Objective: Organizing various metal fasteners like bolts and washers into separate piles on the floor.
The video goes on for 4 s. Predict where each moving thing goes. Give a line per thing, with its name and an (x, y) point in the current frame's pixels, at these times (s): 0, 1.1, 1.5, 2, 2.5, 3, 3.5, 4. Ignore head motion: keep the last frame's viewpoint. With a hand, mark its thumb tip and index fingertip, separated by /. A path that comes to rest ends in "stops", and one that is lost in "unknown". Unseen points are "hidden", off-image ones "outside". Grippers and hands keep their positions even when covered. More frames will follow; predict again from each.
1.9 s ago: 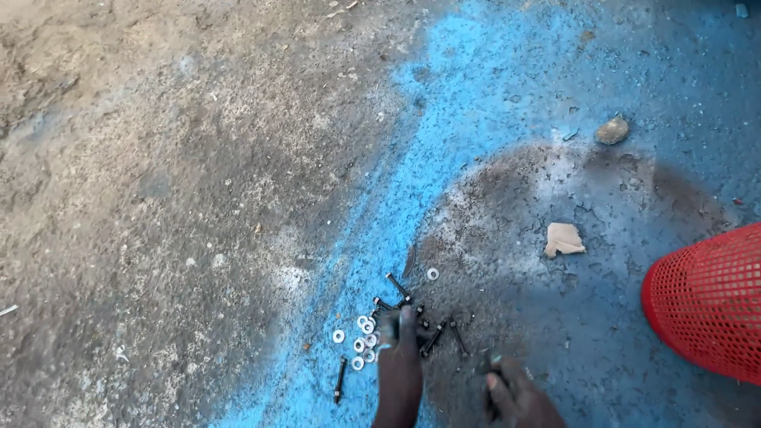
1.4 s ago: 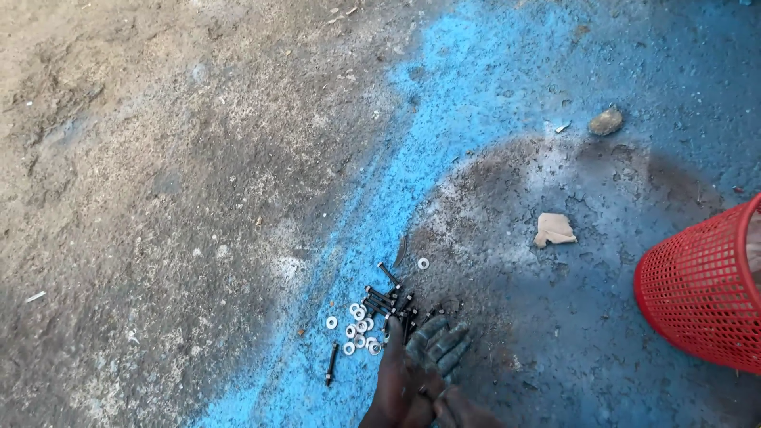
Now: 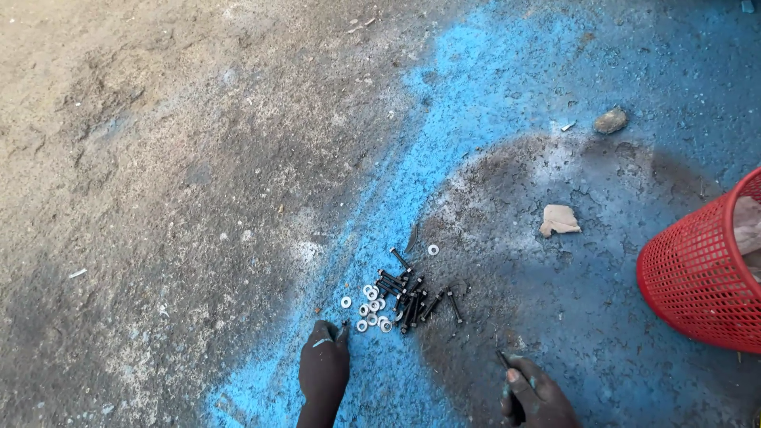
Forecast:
black bolt: (507, 363) (470, 380) (473, 374) (477, 366) (497, 338) (503, 362) (484, 376) (480, 372)
black bolt: (344, 328) (432, 327) (447, 326) (420, 316) hidden hidden hidden hidden
left hand: (347, 332)/(334, 334) (383, 315)/(423, 321) (391, 317)/(437, 318) (382, 305)/(415, 304) (492, 347)/(495, 336) (487, 354)/(483, 392) (473, 340)/(485, 364) (471, 347)/(480, 367)
right hand: (513, 372)/(503, 360) (468, 397)/(465, 388) (472, 398)/(479, 384) (477, 383)/(478, 379) (507, 359)/(501, 354) (501, 377)/(501, 372) (490, 385)/(496, 382) (484, 384)/(486, 371)

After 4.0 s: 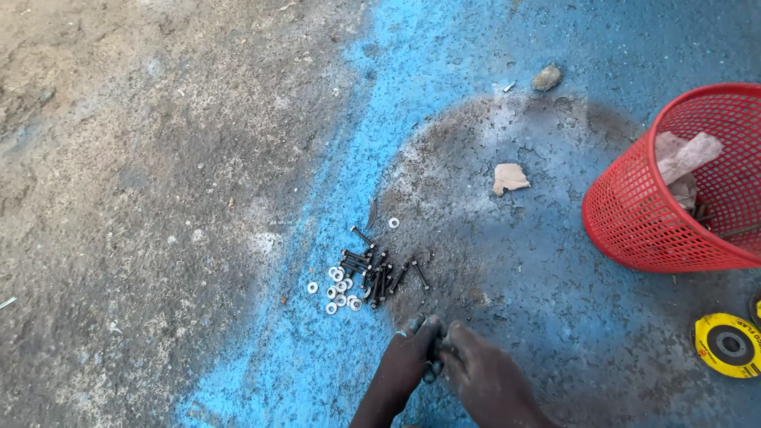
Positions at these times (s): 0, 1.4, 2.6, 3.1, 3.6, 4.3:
black bolt: (442, 346) (456, 335) (457, 330) (474, 332) (479, 327) (301, 327)
left hand: (432, 323)/(442, 341) (339, 292)/(327, 287) (439, 314)/(439, 318) (461, 330)/(460, 333) (466, 352)/(460, 340) (303, 332)/(288, 320)
right hand: (447, 356)/(449, 344) (467, 351)/(460, 346) (462, 348)/(469, 342) (474, 342)/(477, 340) (479, 332)/(486, 340) (480, 344)/(476, 327)

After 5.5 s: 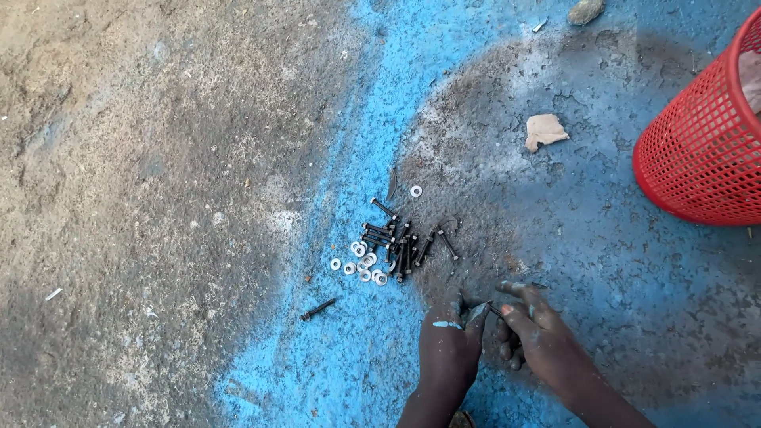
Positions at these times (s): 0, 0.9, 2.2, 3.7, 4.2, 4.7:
black bolt: (490, 306) (471, 313) (319, 324) stops
black bolt: (448, 244) (448, 244) (448, 244) (462, 329) (467, 319) (472, 310)
left hand: (482, 320)/(473, 307) (456, 312)/(454, 311) (390, 248)/(384, 252) (375, 249)/(422, 244) (379, 251)/(419, 250) (384, 251)/(419, 248)
right hand: (508, 309)/(496, 291) (490, 332)/(493, 317) (468, 264)/(476, 261) (468, 333)/(478, 336) (470, 321)/(477, 321) (476, 319)/(484, 333)

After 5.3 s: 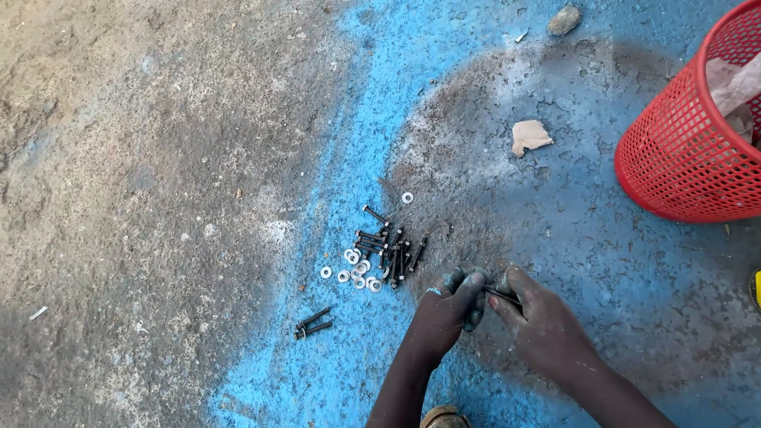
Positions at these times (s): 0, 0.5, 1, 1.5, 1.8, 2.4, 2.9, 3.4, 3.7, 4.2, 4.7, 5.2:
black bolt: (499, 294) (501, 304) (504, 297) (490, 289) (474, 299) (486, 315) (383, 313) (294, 349) hidden hidden hidden (322, 341)
silver washer: hidden hidden (352, 257) (403, 269) (455, 287) (421, 302) (398, 312) (308, 347) hidden hidden hidden (309, 345)
left hand: (473, 279)/(484, 286) (466, 284)/(473, 310) (355, 271)/(347, 255) (405, 283)/(403, 268) (452, 303)/(450, 285) (478, 315)/(459, 326) (387, 308)/(372, 319) (301, 347)/(288, 356) (304, 344)/(301, 342) (321, 325)/(316, 331) (332, 337)/(319, 324) (396, 278)/(382, 269)
right hand: (495, 306)/(498, 276) (494, 314)/(502, 303) (505, 306)/(514, 314) (494, 303)/(492, 305) (479, 310)/(482, 315) (473, 330)/(486, 316) (490, 343)/(493, 313) (501, 338)/(502, 322) (505, 336)/(503, 324) (502, 336)/(502, 325) (504, 337)/(504, 325) (508, 338)/(510, 321)

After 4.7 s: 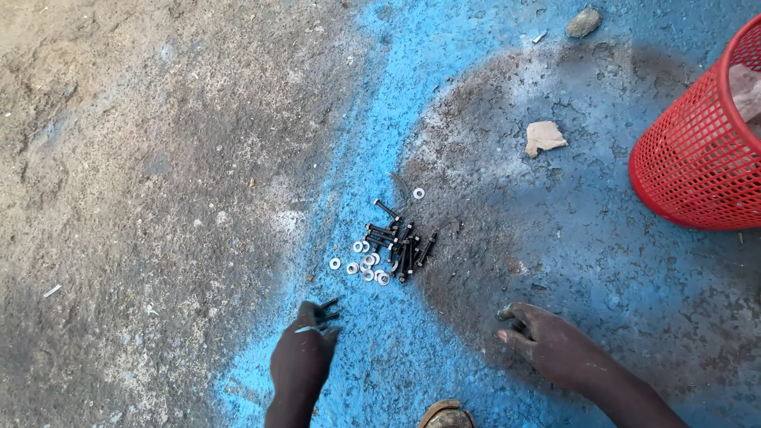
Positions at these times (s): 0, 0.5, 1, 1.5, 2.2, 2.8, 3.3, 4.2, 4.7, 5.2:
black bolt: hidden hidden (510, 310) (508, 336) (490, 314) (480, 320) (485, 315) (494, 313) (500, 314) (492, 303)
silver washer: (335, 263) (335, 263) (335, 263) (335, 263) (335, 263) (335, 263) (335, 263) (335, 263) (335, 263) (477, 293)
left hand: (334, 332)/(321, 319) (399, 275)/(386, 266) (499, 304)/(496, 303) (495, 326)/(504, 326) (413, 267)/(429, 285) (427, 273)/(440, 288) (470, 293)/(482, 320) (413, 288)/(424, 290) (331, 267)/(322, 271) (456, 294)/(462, 295)
right hand: (505, 337)/(505, 326) (509, 339)/(511, 322) (510, 293)/(498, 295) (506, 326)/(509, 320) (489, 330)/(491, 319) (483, 333)/(483, 319) (496, 328)/(495, 318) (495, 326)/(495, 313) (502, 327)/(504, 322) (494, 315)/(488, 307)

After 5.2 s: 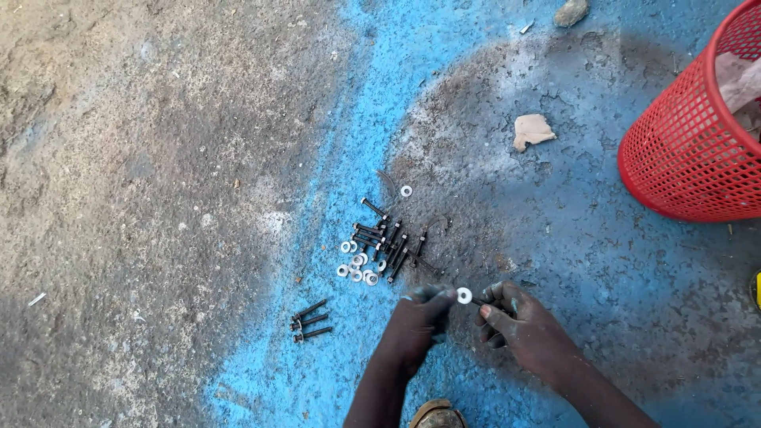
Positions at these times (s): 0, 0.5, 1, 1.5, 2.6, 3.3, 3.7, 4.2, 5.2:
black bolt: (483, 303) (477, 309) (463, 309) (332, 327) (314, 324) stops
black bolt: hidden hidden hidden hidden (468, 311) (476, 300) (471, 305) (473, 298) (475, 294)
silver washer: (464, 295) (485, 310) hidden hidden (301, 331) stops
left hand: (448, 293)/(454, 294) (471, 312)/(473, 311) (449, 298)/(448, 298) (344, 338)/(335, 328) (459, 314)/(451, 310) (453, 285)/(462, 304) (452, 282)/(467, 302) (450, 280)/(457, 302) (394, 279)/(388, 283)
right hand: (488, 313)/(482, 306) (482, 317)/(477, 305) (469, 320)/(480, 328) (475, 341)/(472, 327) (473, 318)/(478, 314) (480, 312)/(489, 323) (475, 315)/(487, 322) (479, 311)/(492, 321) (487, 308)/(482, 313)

